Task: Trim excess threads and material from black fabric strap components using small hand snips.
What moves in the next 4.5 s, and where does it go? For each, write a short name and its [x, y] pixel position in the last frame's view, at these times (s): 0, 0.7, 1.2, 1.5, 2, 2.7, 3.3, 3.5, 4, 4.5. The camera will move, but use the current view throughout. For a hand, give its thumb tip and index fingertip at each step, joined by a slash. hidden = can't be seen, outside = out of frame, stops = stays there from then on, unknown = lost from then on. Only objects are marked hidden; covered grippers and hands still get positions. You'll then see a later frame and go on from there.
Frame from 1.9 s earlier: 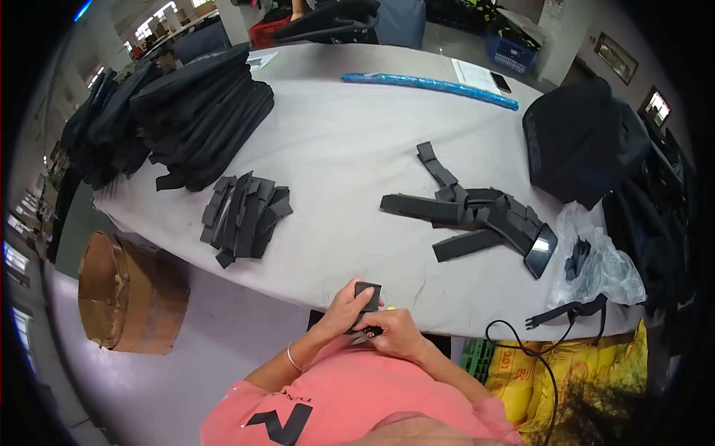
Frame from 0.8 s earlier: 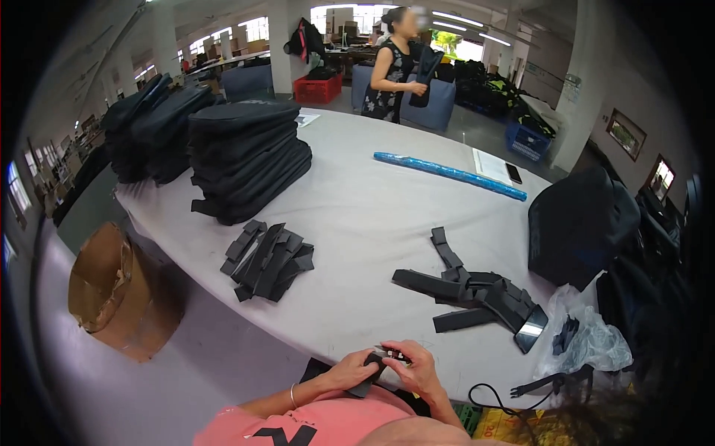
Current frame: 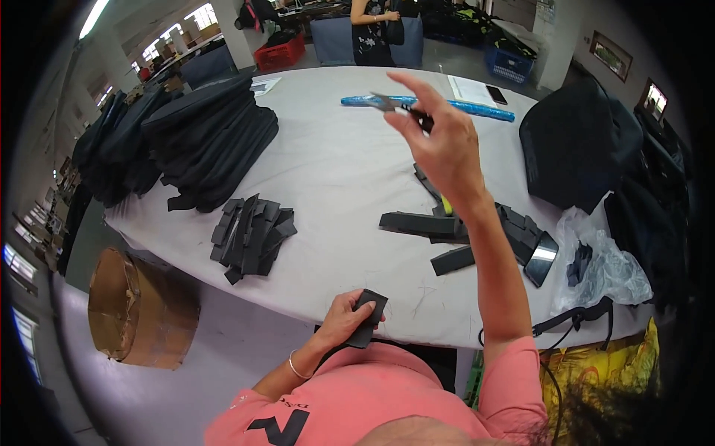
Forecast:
small thread snips with neon yellow cord: [404, 108] [397, 274] [392, 277] [389, 278] [396, 277] [395, 279] [392, 281] [419, 272] [394, 294] [396, 298]
black fabric strap with loops: [366, 318] [358, 298] [358, 298] [358, 298] [357, 298] [357, 297] [357, 300] [362, 284] [374, 275] [376, 277]
left hand: [373, 304]/[379, 308] [363, 280]/[369, 286] [364, 280]/[370, 284] [364, 280]/[371, 284] [363, 280]/[370, 286] [363, 279]/[370, 285] [365, 284]/[371, 287] [373, 294]/[375, 283] [367, 291]/[371, 278] [367, 292]/[371, 272]
right hand: [394, 122]/[396, 89] [399, 279]/[397, 268] unknown

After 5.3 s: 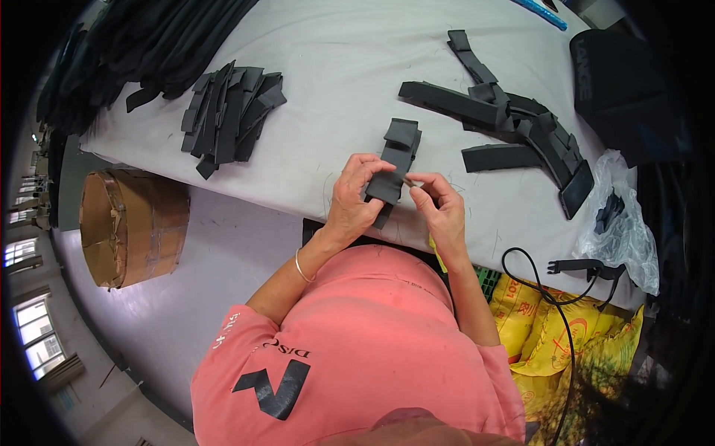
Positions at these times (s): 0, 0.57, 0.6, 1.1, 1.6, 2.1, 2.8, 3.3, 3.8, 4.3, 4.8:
small thread snips with neon yellow cord: [419, 187] [402, 218] [402, 218] [427, 207] [423, 191] [417, 191] [459, 168] [445, 171] [463, 165] [441, 178] [435, 183]
black fabric strap with loops: [393, 171] [396, 163] [397, 164] [393, 161] [400, 167] [410, 170] [365, 158] [378, 159] [387, 159] [413, 176] [404, 177]
left hand: [374, 192]/[388, 168] [376, 185]/[376, 166] [379, 187]/[382, 171] [388, 184]/[390, 172] [391, 188]/[393, 176] [397, 198]/[399, 187] [348, 172]/[356, 164] [357, 184]/[363, 174] [373, 191]/[377, 176] [390, 176]/[381, 129] [410, 175]/[400, 147]
right hand: [408, 192]/[404, 183] [406, 218]/[393, 205] [407, 218]/[393, 206] [414, 211]/[413, 194] [420, 196]/[423, 183] [413, 193]/[414, 180] [453, 176]/[455, 161] [427, 170]/[428, 157] [438, 161]/[440, 156] [416, 176]/[432, 145] [418, 182]/[426, 156]

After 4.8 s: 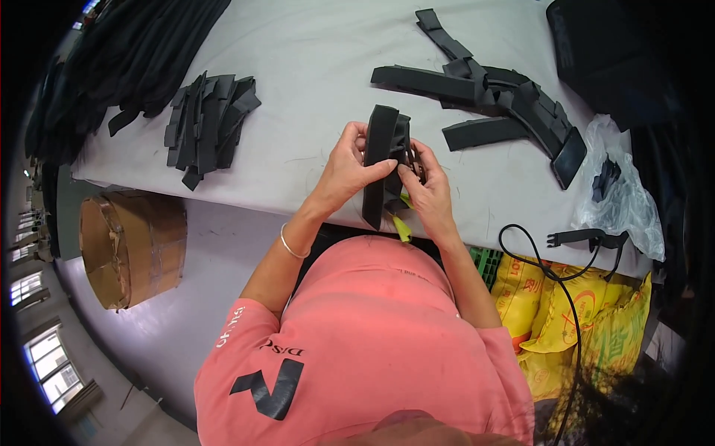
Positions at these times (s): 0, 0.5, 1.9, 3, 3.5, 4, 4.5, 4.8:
small thread snips with neon yellow cord: [417, 166] [482, 177] [414, 191] hidden [412, 184] [468, 167] [337, 154] [301, 243]
black fabric strap with loops: [384, 164] [388, 171] [384, 173] [383, 173] [379, 173] [364, 165] [217, 137] [171, 125]
left hand: [390, 160]/[377, 134] [396, 167]/[379, 150] [393, 165]/[380, 147] [391, 167]/[378, 148] [384, 164]/[376, 147] [353, 156]/[362, 125] [209, 136]/[193, 112] [172, 117]/[142, 104]
right hand: [399, 166]/[405, 139] [470, 180]/[477, 161] [413, 194]/[418, 190] [401, 187]/[409, 188] [414, 185]/[415, 181] [457, 168]/[461, 153] [345, 169]/[332, 152] [303, 251]/[293, 246]

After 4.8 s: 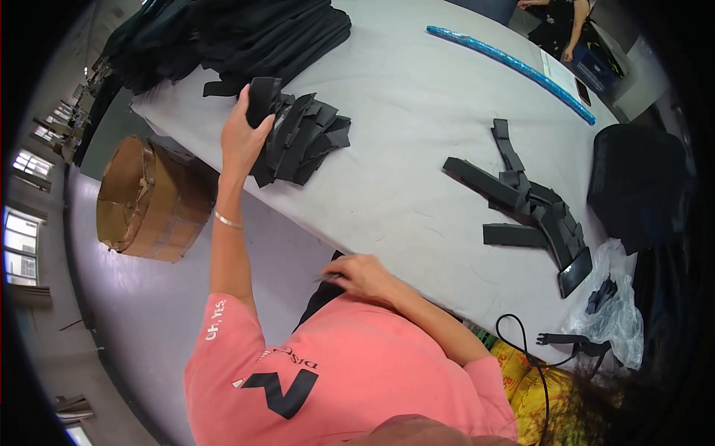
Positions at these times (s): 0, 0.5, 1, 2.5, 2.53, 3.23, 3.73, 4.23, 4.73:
small thread snips with neon yellow cord: [332, 277] [508, 260] [497, 259] [464, 236] [463, 236] [468, 233] [461, 227] [447, 247] [438, 248]
black fabric strap with loops: [266, 120] [294, 139] stops
black fabric strap with loops: [481, 183] [481, 183] [475, 182] [417, 243] [416, 242] [425, 253] [418, 267] [406, 251] [405, 255]
left hand: [272, 115]/[250, 87] [365, 116]/[362, 100] [474, 193]/[484, 174] [413, 210]/[438, 226] [412, 209]/[437, 225] [423, 237]/[436, 253] [444, 228]/[450, 244] [412, 198]/[445, 216] [410, 206]/[438, 213]
right hand: [331, 283]/[323, 276] [501, 253]/[501, 247] [495, 259]/[498, 251] [458, 235]/[460, 226] [458, 235]/[461, 227] [452, 231]/[464, 210] [446, 225]/[439, 226] [437, 250]/[444, 232] [434, 259]/[428, 241]

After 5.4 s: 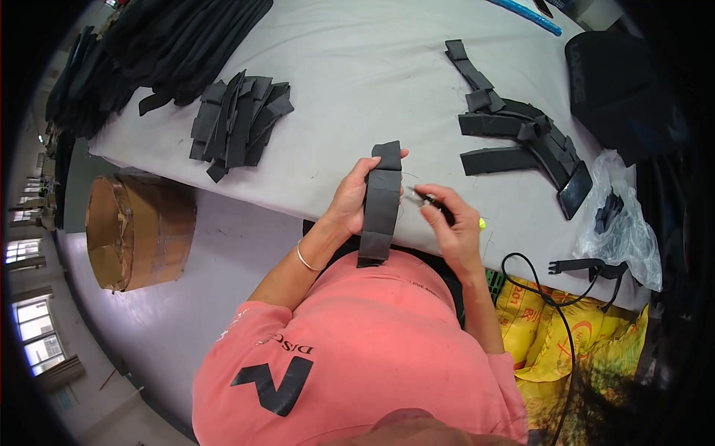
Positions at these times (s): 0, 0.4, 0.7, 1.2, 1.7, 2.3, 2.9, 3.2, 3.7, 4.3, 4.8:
small thread snips with neon yellow cord: [430, 202] [407, 201] [407, 201] [408, 203] [408, 204] [405, 206] [407, 204] [405, 216] [419, 210] [408, 206] [407, 200]
left hand: [376, 158]/[404, 156] [379, 160]/[405, 154] [377, 160]/[403, 152] [378, 160]/[403, 153] [378, 159]/[402, 152] [380, 161]/[405, 155] [381, 163]/[405, 156] [382, 166]/[401, 161] [377, 160]/[388, 170] [391, 165]/[402, 175] [394, 167]/[404, 174]
right hand: [426, 207]/[422, 188] [404, 205]/[402, 186] [403, 209]/[394, 192] [405, 210]/[395, 192] [404, 211]/[394, 194] [404, 213]/[396, 194] [404, 210]/[395, 193] [401, 221]/[387, 204] [414, 222]/[408, 198] [407, 211]/[404, 197] [408, 204]/[406, 193]

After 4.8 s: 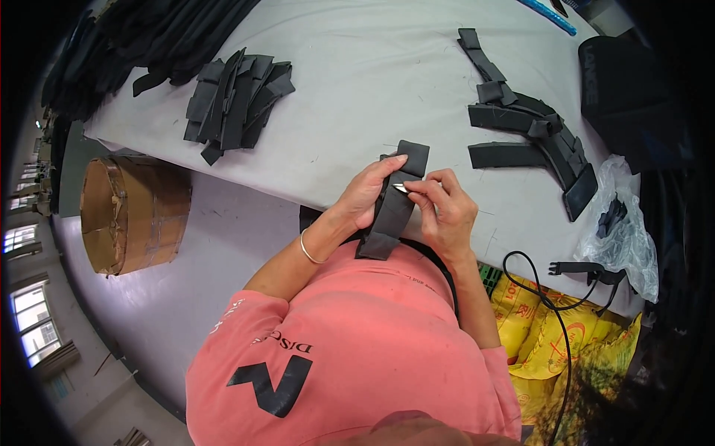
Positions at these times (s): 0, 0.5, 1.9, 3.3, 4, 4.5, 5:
small thread snips with neon yellow cord: [411, 191] [411, 197] [458, 206] [472, 174] [449, 164] [434, 160] [449, 160]
black fabric strap with loops: [393, 200] [395, 201] [390, 202] [421, 120] [412, 122] [424, 131] [416, 127]
left hand: [399, 156]/[409, 163] [401, 156]/[412, 164] [395, 175]/[409, 164] [415, 165]/[424, 148] [414, 143]/[414, 125] [424, 157]/[422, 132] [414, 151]/[414, 132]
right hand: [412, 195]/[411, 183] [411, 202]/[412, 189] [445, 214]/[443, 230] [445, 165]/[448, 152] [431, 166]/[436, 150] [432, 159]/[433, 151] [446, 163]/[450, 156]

